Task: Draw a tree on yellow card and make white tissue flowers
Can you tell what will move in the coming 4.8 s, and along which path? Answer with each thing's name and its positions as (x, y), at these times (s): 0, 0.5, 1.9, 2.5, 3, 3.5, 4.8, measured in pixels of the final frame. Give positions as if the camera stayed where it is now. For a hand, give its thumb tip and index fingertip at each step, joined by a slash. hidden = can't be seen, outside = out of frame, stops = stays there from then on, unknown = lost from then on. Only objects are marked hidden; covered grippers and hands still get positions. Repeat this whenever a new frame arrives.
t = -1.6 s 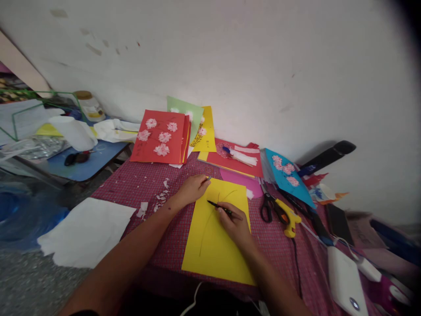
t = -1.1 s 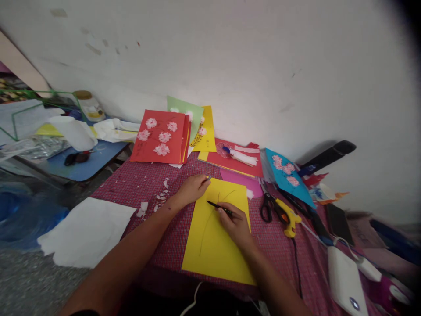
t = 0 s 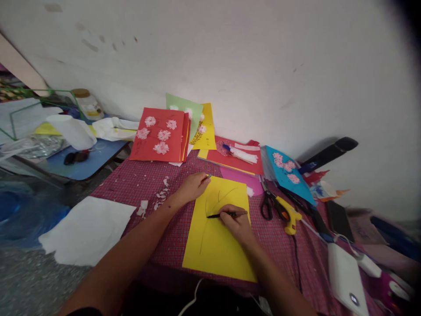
black pen: (225, 214) (227, 214) (238, 202) (238, 202) (238, 202) (245, 203) (230, 217)
right hand: (223, 214)/(220, 217) (225, 213)/(222, 215) (239, 207)/(236, 201) (239, 207)/(236, 201) (239, 206)/(236, 201) (245, 204)/(242, 202) (230, 222)/(226, 215)

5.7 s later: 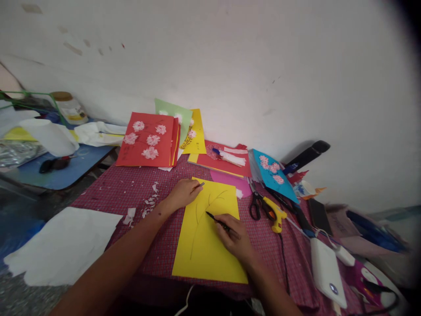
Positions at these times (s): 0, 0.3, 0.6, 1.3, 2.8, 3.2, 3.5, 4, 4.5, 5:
black pen: (218, 221) (218, 221) (218, 221) (232, 219) (210, 245) (214, 240) (222, 237) (231, 239) (233, 241) (238, 237)
right hand: (219, 226)/(214, 220) (219, 227)/(214, 220) (220, 226)/(215, 220) (232, 220)/(228, 218) (213, 253)/(205, 244) (216, 247)/(210, 240) (223, 241)/(218, 237) (231, 242)/(227, 238) (234, 242)/(230, 239) (238, 241)/(234, 234)

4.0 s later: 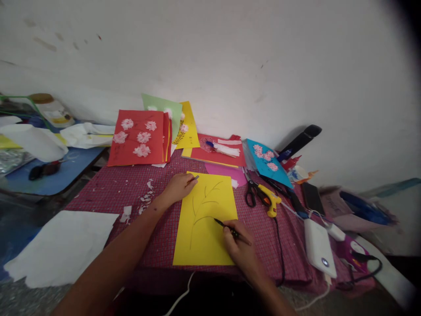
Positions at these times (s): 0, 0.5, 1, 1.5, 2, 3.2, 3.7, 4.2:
black pen: (227, 227) (229, 228) (234, 224) (249, 196) (234, 194) (221, 192) (220, 191) (235, 169)
left hand: (197, 181)/(193, 185) (196, 181)/(193, 185) (196, 181)/(192, 186) (196, 181)/(192, 186) (197, 182)/(196, 184) (205, 194)/(205, 197) (205, 191)/(205, 190) (193, 184)/(196, 181)
right hand: (227, 230)/(223, 227) (230, 229)/(226, 227) (233, 229)/(230, 222) (245, 196)/(243, 196) (233, 195)/(231, 192) (220, 190)/(218, 194) (218, 192)/(216, 190) (233, 173)/(232, 173)

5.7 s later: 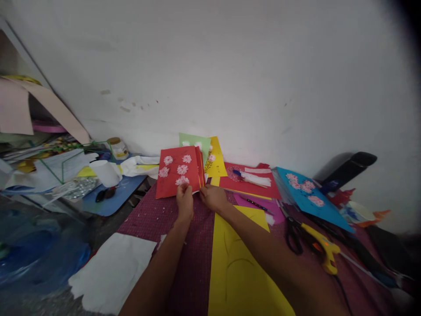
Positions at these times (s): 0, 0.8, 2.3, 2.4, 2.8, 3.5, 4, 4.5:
white tissue paper: (197, 190) (199, 196) (171, 200) (167, 207) (149, 209) (157, 142) (214, 164) (208, 191)
left hand: (190, 187)/(188, 184) (191, 186)/(190, 182) (162, 209)/(169, 196) (158, 213)/(166, 202) (129, 195)/(140, 186) (137, 119)/(141, 114) (196, 151)/(203, 143) (223, 216)/(233, 205)
right hand: (201, 193)/(204, 194) (201, 214)/(202, 214) (181, 207)/(177, 211) (171, 217)/(168, 222) (185, 230)/(180, 228) (234, 238)/(229, 238) (245, 227)/(239, 224) (252, 213)/(252, 202)

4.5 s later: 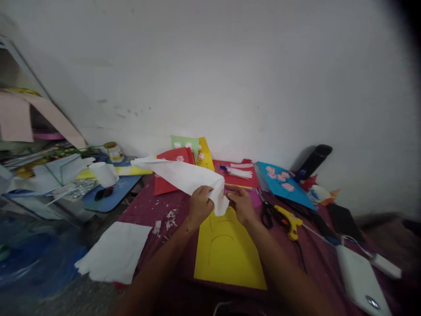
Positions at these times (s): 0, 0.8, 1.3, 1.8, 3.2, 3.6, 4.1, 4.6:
white tissue paper: (194, 180) (196, 171) (201, 177) (212, 179) (199, 177) (203, 177) (203, 180) (209, 178)
left hand: (207, 200)/(214, 190) (210, 192)/(217, 182) (203, 191)/(209, 180) (215, 200)/(217, 188) (214, 188)/(219, 181) (204, 177)/(217, 177) (203, 178)/(207, 177) (218, 190)/(218, 193)
right hand: (229, 195)/(231, 188) (218, 198)/(224, 182) (225, 182)/(222, 180) unknown

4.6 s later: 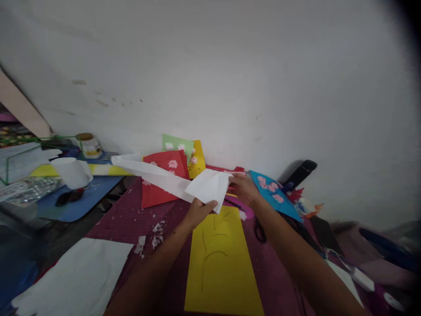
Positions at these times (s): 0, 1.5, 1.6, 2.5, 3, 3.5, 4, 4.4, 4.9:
white tissue paper: (206, 187) (206, 189) (207, 189) (205, 183) (205, 183) (205, 180) (213, 184) (215, 181) (237, 189)
left hand: (216, 202)/(215, 205) (185, 182)/(188, 169) (185, 181)/(186, 178) (184, 180)/(181, 180) (184, 178)/(182, 179) (182, 176)/(179, 175) unknown

